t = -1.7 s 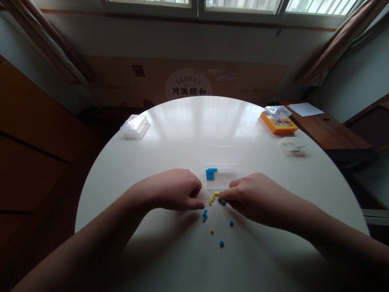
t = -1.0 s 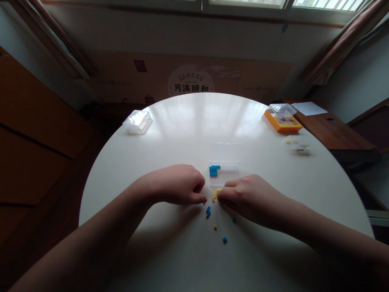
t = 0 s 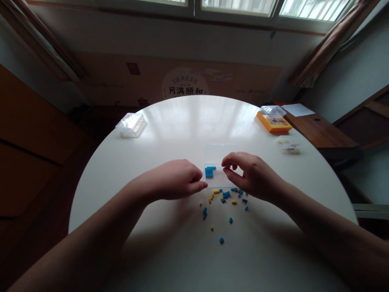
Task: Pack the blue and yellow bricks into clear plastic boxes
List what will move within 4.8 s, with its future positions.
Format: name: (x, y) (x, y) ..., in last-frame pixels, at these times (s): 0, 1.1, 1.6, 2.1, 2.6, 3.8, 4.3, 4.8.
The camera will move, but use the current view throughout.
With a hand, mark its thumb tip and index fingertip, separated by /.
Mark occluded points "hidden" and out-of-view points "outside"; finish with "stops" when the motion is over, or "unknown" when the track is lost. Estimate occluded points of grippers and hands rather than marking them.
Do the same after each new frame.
small blue brick: (224, 169) (220, 174) (220, 174) (220, 174) (215, 172) stops
left hand: (207, 186)/(189, 191) (204, 185)/(192, 189) (206, 180)/(193, 185) (210, 176)/(199, 182) stops
right hand: (227, 171)/(225, 168) (224, 174)/(225, 177) (229, 173)/(225, 174) (232, 176)/(223, 178) (228, 173)/(218, 176) (226, 174)/(217, 174) stops

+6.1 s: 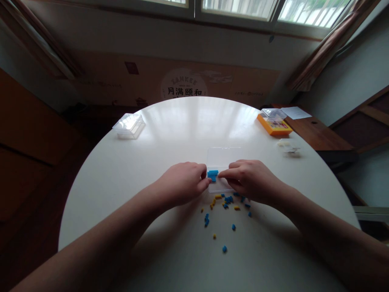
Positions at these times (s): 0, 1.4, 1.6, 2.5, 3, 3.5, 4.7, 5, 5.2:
small square blue brick: (234, 227) hidden (235, 224) (223, 178) (222, 179) (223, 179) (218, 176) stops
right hand: (228, 180)/(219, 180) (247, 223)/(251, 231) (241, 221)/(246, 230) (229, 178)/(227, 184) (232, 181)/(226, 182) (231, 183)/(224, 182) (227, 181)/(220, 180) stops

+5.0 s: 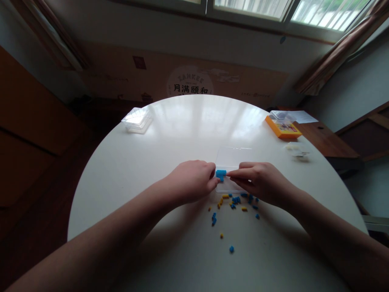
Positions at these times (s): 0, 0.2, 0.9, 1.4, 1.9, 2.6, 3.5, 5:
thin blue brick: (238, 200) (238, 200) (238, 200) (238, 200) (241, 199) (241, 201) (243, 174) (240, 177)
left hand: (222, 180)/(212, 182) (222, 180)/(212, 183) (222, 180)/(212, 183) (221, 180)/(210, 182) (220, 181)/(210, 182) (220, 181)/(211, 182) (221, 181)/(210, 183) (239, 182)/(242, 182)
right hand: (234, 181)/(227, 179) (235, 181)/(227, 179) (241, 182)/(232, 180) (251, 200)/(250, 209) (254, 198)/(254, 207) (252, 201)/(255, 209) (249, 176)/(241, 174) (246, 184)/(234, 179)

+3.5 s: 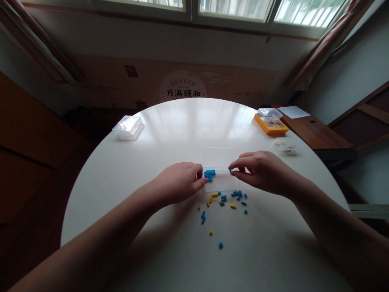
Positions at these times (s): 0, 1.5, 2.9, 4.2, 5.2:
thin blue brick: (231, 173) (224, 176) (219, 179) (213, 178) (214, 177)
left hand: (209, 181)/(200, 184) (221, 181)/(223, 180) (209, 182)/(200, 187) stops
right hand: (235, 174)/(229, 173) (228, 182)/(219, 178) (226, 179)/(220, 179) (221, 182)/(213, 181) (221, 178)/(219, 178)

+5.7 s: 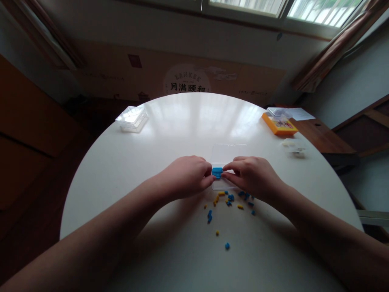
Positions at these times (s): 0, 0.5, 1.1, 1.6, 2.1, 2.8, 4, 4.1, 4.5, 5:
thin blue brick: (232, 198) (232, 198) (232, 198) (232, 198) (235, 200) (235, 197) (228, 177) (228, 177) (225, 177) (221, 176)
right hand: (226, 174)/(224, 173) (225, 173)/(225, 173) (246, 198)/(253, 207) (244, 196)/(250, 204) (244, 197)/(248, 204) (245, 196)/(250, 203) (238, 179)/(233, 180) (238, 180)/(233, 181) (234, 180)/(230, 181) (231, 178)/(225, 179)

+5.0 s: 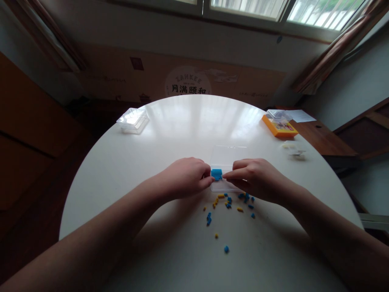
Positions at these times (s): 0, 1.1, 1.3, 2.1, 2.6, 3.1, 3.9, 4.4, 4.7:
narrow blue brick: (247, 196) (247, 196) (247, 196) (247, 196) (250, 195) (248, 195) (244, 175) (233, 177) (233, 177)
right hand: (230, 180)/(225, 181) (230, 183)/(224, 185) (231, 182)/(225, 184) (266, 199)/(257, 206) (261, 194)/(256, 201) (256, 196)/(259, 203) (251, 181)/(248, 181) (240, 178)/(242, 184) (239, 176)/(236, 181)

